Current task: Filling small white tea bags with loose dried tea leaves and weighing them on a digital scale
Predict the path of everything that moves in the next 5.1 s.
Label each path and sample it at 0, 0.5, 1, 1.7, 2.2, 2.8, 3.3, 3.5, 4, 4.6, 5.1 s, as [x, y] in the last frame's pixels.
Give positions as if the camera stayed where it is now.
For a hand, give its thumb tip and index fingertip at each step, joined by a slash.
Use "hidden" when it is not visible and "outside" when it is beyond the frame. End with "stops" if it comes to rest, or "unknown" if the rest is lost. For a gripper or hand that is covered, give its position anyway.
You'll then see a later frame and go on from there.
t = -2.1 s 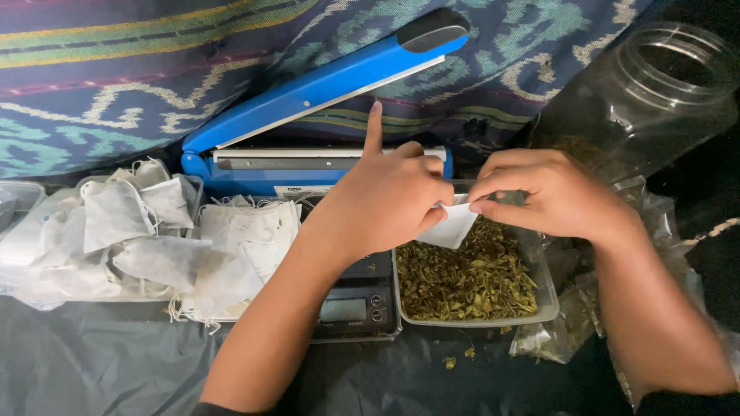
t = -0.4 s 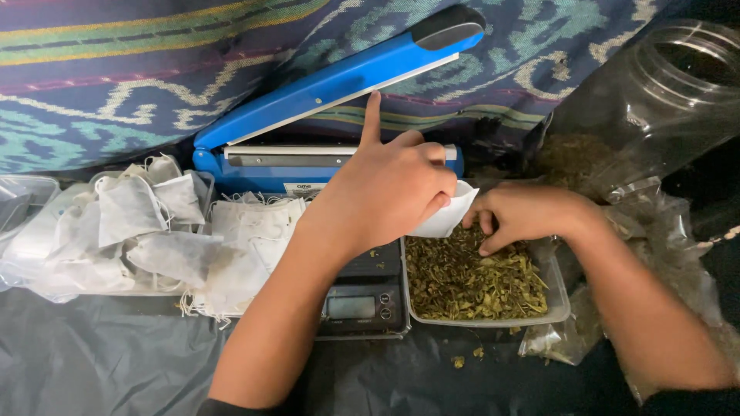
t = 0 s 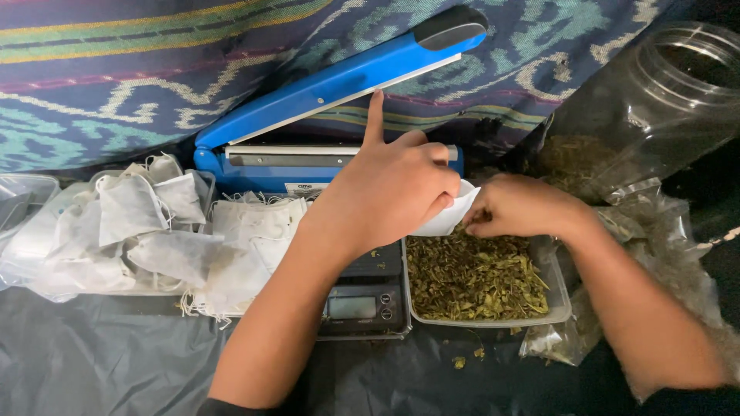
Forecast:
small white tea bag: [447, 213] [453, 222] [449, 218] [447, 217] [448, 221] [448, 221] [443, 232] [449, 227] [461, 228] [434, 218] [438, 218]
left hand: [449, 187]/[435, 211] [452, 198]/[441, 215] [448, 192]/[438, 213] [445, 188]/[432, 214] [448, 193]/[436, 214] [450, 196]/[439, 211] [450, 205]/[435, 217] [444, 201]/[435, 215] [448, 204]/[434, 217] [436, 188]/[433, 205] [440, 187]/[434, 204]
right hand: [473, 232]/[471, 234] [479, 186]/[478, 181] [481, 184]/[468, 178] [469, 251]/[467, 245] [478, 188]/[478, 188] [478, 194]/[470, 162] [465, 217]/[456, 215] [472, 214]/[459, 205] [475, 223]/[473, 220] [480, 299]/[472, 290] [477, 276]/[465, 272]

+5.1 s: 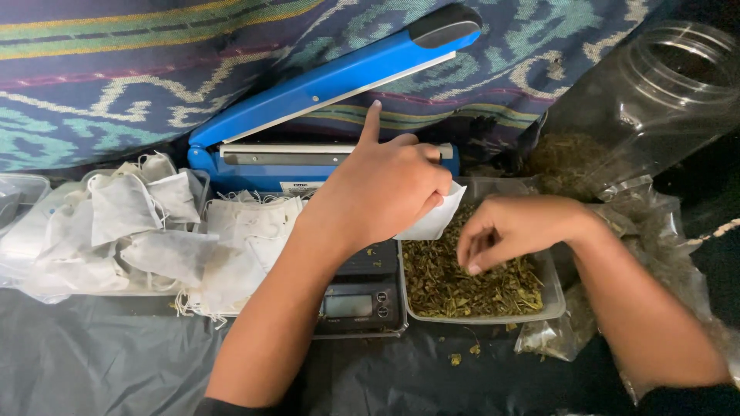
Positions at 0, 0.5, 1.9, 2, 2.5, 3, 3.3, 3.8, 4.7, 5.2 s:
small white tea bag: [434, 216] [433, 215] [437, 210] [437, 210] [440, 215] [437, 211] [438, 212] [436, 214] [430, 209] [414, 201]
left hand: [435, 185]/[430, 202] [436, 186]/[427, 206] [438, 183]/[431, 203] [438, 185]/[431, 204] [442, 188]/[432, 210] [437, 182]/[426, 212] [435, 184]/[424, 212] [435, 184]/[428, 211] [428, 177]/[419, 202] [414, 176]/[409, 192]
right hand: [472, 273]/[461, 270] [461, 266]/[443, 251] [462, 207]/[463, 201] [465, 200]/[460, 195] [471, 183]/[464, 168] [467, 226]/[473, 214] [472, 234]/[464, 226] [469, 247]/[461, 241] [467, 190]/[458, 177] [441, 241]/[435, 241]

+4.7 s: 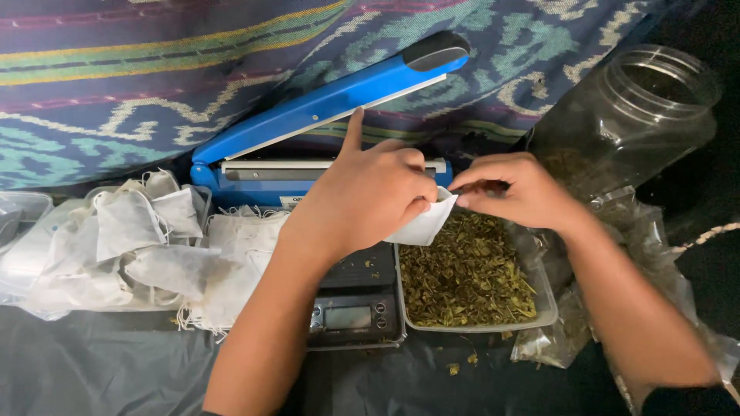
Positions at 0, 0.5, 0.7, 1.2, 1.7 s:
small white tea bag: [424, 221] [409, 214] stops
left hand: [422, 191]/[414, 214] [409, 189]/[404, 205] [407, 187]/[400, 212] [416, 173]/[404, 202] [410, 194]/[400, 209]
right hand: [459, 202]/[451, 190] [436, 251]/[430, 252] [440, 241]/[438, 239] [489, 250]/[481, 243] [463, 236]/[441, 212]

